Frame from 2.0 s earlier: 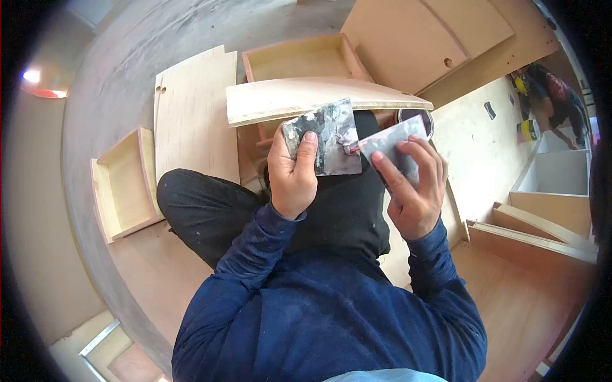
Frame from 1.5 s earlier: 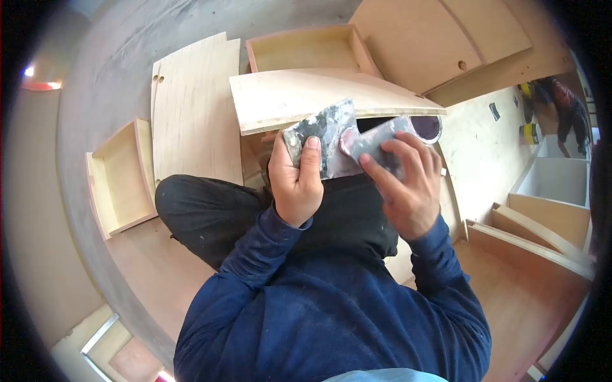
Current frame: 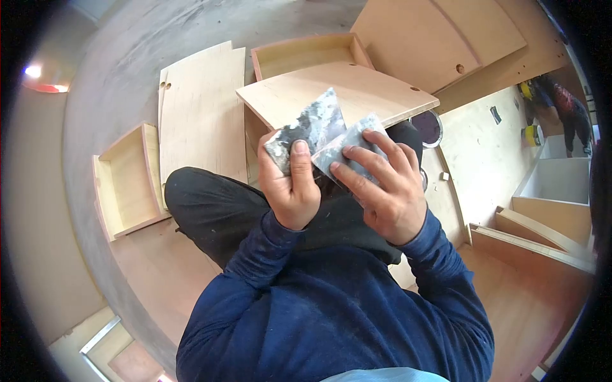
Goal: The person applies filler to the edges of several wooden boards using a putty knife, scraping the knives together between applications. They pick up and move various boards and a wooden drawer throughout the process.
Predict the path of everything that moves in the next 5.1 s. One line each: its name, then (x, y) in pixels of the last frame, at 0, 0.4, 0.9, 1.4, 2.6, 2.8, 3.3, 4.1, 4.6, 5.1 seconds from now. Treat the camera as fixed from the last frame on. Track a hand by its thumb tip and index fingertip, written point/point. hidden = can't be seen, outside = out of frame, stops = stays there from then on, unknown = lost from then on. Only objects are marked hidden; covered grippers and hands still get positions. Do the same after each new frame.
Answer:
wide metal scraper with pink filler: (308, 130) (307, 131) (311, 139) (304, 129) (310, 151) (249, 155) (301, 149) (316, 161) (306, 156) (308, 156)
smaller metal putty scraper: (352, 150) (382, 138) (378, 147) (350, 156) (359, 163) (344, 182) (388, 156) (358, 167) (358, 162) (357, 167)
left hand: (297, 141)/(292, 129) (285, 131)/(286, 117) (288, 135)/(288, 116) (292, 136)/(289, 123) (300, 164)/(287, 151) (241, 169)/(230, 157) (279, 154)/(283, 136) (304, 171)/(291, 157) (292, 153)/(293, 135) (290, 154)/(289, 136)
right hand: (368, 184)/(341, 165) (391, 165)/(372, 147) (391, 170)/(373, 150) (372, 185)/(346, 169) (375, 201)/(355, 182) (361, 216)/(339, 203) (394, 186)/(371, 171) (378, 198)/(359, 185) (359, 195)/(351, 175) (379, 194)/(361, 182)

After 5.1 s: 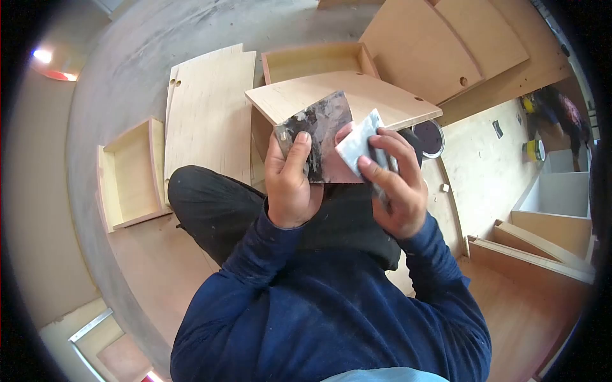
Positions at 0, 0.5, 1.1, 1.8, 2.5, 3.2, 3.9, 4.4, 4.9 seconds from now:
wide metal scraper with pink filler: (318, 138) (328, 138) (317, 136) (317, 137) (278, 119) (315, 132) (313, 140) (250, 127) (223, 134)
smaller metal putty scraper: (364, 151) (368, 143) (372, 148) (377, 148) (379, 145) (392, 128) (364, 160) (457, 142) (422, 124)
left hand: (302, 134)/(302, 119) (322, 148)/(313, 135) (298, 134)/(297, 120) (297, 135)/(301, 116) (255, 125)/(254, 117) (295, 133)/(292, 122) (293, 141)/(291, 130) (226, 135)/(221, 118) (205, 141)/(202, 127)
right hand: (384, 180)/(368, 161) (387, 181)/(361, 156) (370, 173)/(364, 153) (392, 173)/(377, 152) (374, 174)/(370, 145) (412, 143)/(402, 118) (369, 177)/(362, 140) (463, 124)/(450, 121) (429, 108)/(421, 110)

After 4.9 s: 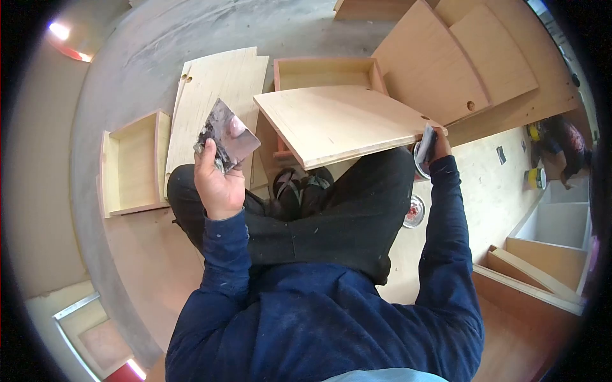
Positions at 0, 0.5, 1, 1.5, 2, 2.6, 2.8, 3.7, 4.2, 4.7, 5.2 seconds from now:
wide metal scraper with pink filler: (226, 137) (225, 120) (249, 135) (238, 120) (233, 112) stops
smaller metal putty scraper: (425, 144) (432, 167) (350, 154) (355, 166) (411, 165) (407, 165) (406, 160) (397, 159) (394, 157) (392, 159) (389, 163)
left hand: (207, 141)/(206, 127) (206, 125)/(202, 110) (228, 139)/(229, 132) (227, 126)/(215, 111) (220, 116)/(217, 101) stops
right hand: (433, 129)/(425, 131) (451, 144)/(433, 145) (367, 186)/(346, 157) (365, 201)/(347, 170) (421, 183)/(413, 158) (418, 188)/(409, 157) (417, 183)/(408, 153) (408, 184)/(399, 151) (407, 182)/(397, 150) (404, 187)/(394, 152) (400, 186)/(389, 149)

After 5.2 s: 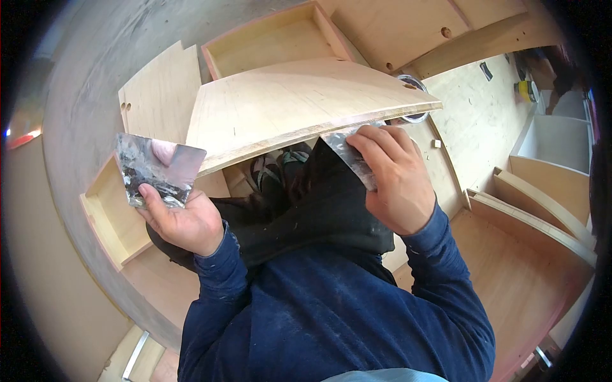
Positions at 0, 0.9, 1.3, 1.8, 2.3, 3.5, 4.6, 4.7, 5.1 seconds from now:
wide metal scraper with pink filler: (159, 169) (163, 164) (163, 165) (248, 172) (247, 163) (160, 155) (158, 153) (157, 153) (153, 156)
smaller metal putty scraper: (355, 151) (330, 149) (329, 155) (334, 198) (370, 181) (326, 154) (301, 159) (299, 160) (293, 160)
left hand: (140, 187)/(132, 166) (142, 188)/(131, 173) (142, 187)/(131, 165) (216, 179)/(218, 152) (225, 180)/(216, 160) (134, 182)/(127, 158) (133, 182)/(123, 157) (134, 180)/(120, 157) (129, 183)/(118, 159)
right hand: (377, 173)/(349, 135) (360, 171)/(327, 136) (360, 174)/(326, 142) (345, 208)/(331, 190) (379, 204)/(360, 182) (356, 180)/(321, 144) (330, 182)/(296, 144) unknown

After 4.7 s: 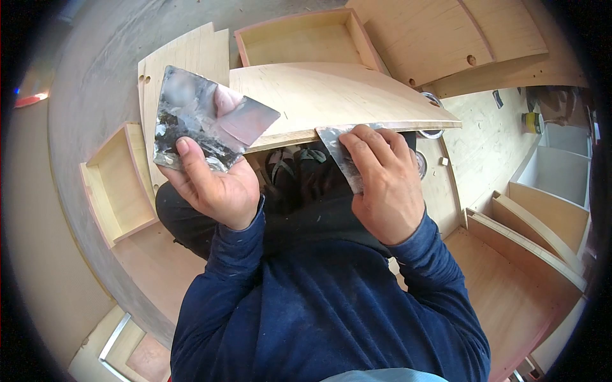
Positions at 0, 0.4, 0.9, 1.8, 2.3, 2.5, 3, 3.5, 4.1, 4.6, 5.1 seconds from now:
wide metal scraper with pink filler: (208, 119) (202, 122) (203, 115) (197, 117) (195, 119) (191, 122) (184, 124) (178, 126) (172, 129) (167, 132) (167, 132)
smaller metal putty scraper: (347, 152) (342, 152) (336, 159) (310, 158) (300, 159) (297, 162) (281, 162) (269, 165) (260, 176) (253, 182) (254, 182)
left hand: (179, 142)/(161, 117) (172, 145)/(156, 119) (175, 133)/(159, 116) (173, 135)/(156, 115) (172, 138)/(157, 119) (168, 141)/(153, 122) (162, 143)/(150, 125) (158, 146)/(148, 129) (153, 147)/(143, 132) (148, 152)/(138, 139) (150, 152)/(135, 139)

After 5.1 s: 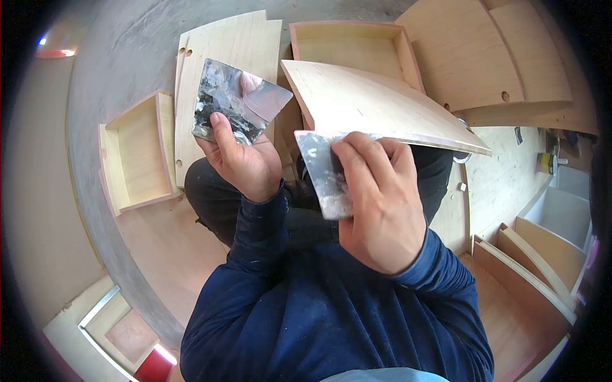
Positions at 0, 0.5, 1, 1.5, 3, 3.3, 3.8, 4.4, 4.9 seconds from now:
wide metal scraper with pink filler: (238, 102) (247, 116) (396, 159) (439, 153) (421, 160) (417, 162) stops
smaller metal putty scraper: (336, 171) (384, 189) (447, 190) (449, 205) (471, 167) (464, 162) (462, 166) (456, 169) (456, 161)
left hand: (217, 118)/(195, 101) (223, 131)/(210, 111) (376, 158)/(373, 138) (431, 160)/(414, 134) (411, 161)/(401, 133) (407, 163)/(399, 137) (406, 163)/(399, 138) (405, 165)/(395, 141) (404, 165)/(398, 146)
right hand: (361, 203)/(340, 150) (396, 213)/(386, 174) (434, 209)/(442, 190) (449, 223)/(455, 202) (473, 184)/(474, 161) (469, 182)/(470, 157) (468, 186)/(468, 161) (463, 187)/(464, 160) (462, 182)/(463, 155)

